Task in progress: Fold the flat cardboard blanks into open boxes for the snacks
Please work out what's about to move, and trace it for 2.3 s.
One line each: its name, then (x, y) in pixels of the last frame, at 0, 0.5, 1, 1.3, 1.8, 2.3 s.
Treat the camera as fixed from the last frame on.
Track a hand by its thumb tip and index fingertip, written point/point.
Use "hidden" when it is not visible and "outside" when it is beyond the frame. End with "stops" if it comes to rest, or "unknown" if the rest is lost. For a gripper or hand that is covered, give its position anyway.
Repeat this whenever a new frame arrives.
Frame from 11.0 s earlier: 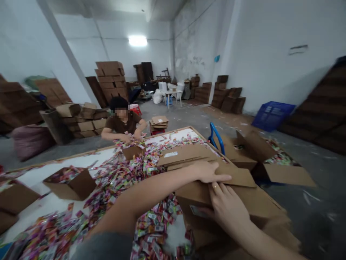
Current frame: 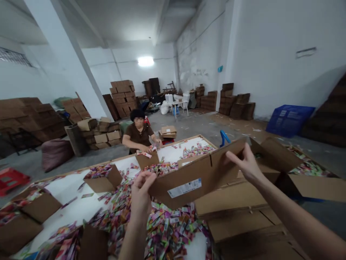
brown cardboard box with white label: (197, 177) (239, 167) (258, 191) (255, 189) (251, 190) (251, 197)
left hand: (153, 173)/(149, 177) (199, 156)/(190, 153) (256, 178)/(234, 185) (255, 170)/(239, 180) (253, 148)/(248, 143) (289, 187)/(266, 176)

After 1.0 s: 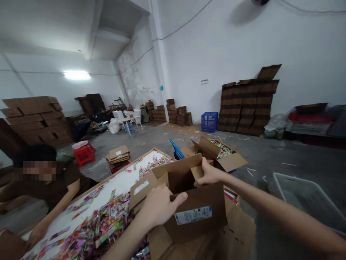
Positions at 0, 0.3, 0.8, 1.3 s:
left hand: (183, 189)/(170, 206) (186, 178)/(177, 193) (180, 159)/(177, 155) (208, 182)/(198, 176)
right hand: (196, 182)/(196, 158) (203, 166)/(199, 158) (179, 223)/(184, 198) (188, 235)/(196, 218)

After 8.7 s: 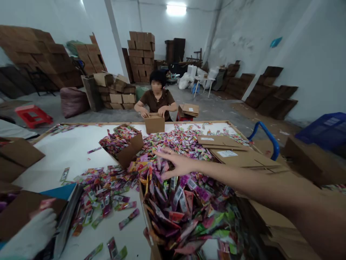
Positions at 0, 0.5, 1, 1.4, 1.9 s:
brown cardboard box with white label: hidden hidden (140, 222) (141, 227) (133, 221)
right hand: (163, 179)/(155, 156) (185, 159)/(186, 148) (151, 214)/(147, 204) (152, 256)/(157, 228) (144, 233)/(143, 230)

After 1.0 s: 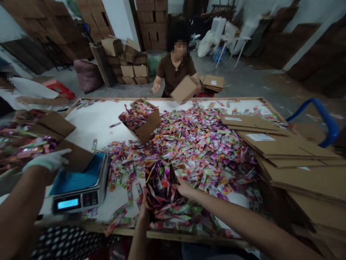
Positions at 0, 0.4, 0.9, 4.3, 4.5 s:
brown cardboard box with white label: (281, 145) (281, 145) (281, 145) outside outside
left hand: (143, 192)/(159, 203) (164, 224)/(148, 198) (165, 205)/(167, 188) unknown
right hand: (173, 187)/(167, 178) (176, 220)/(177, 198) (169, 202)/(166, 199) unknown

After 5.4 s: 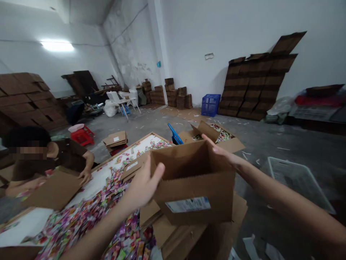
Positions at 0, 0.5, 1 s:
brown cardboard box with white label: (194, 184) (193, 189) (196, 196)
left hand: (165, 164)/(159, 156) (184, 178)/(179, 189) (197, 163)/(194, 162)
right hand: (204, 151)/(199, 135) (219, 188)/(210, 163) (198, 217)/(201, 195)

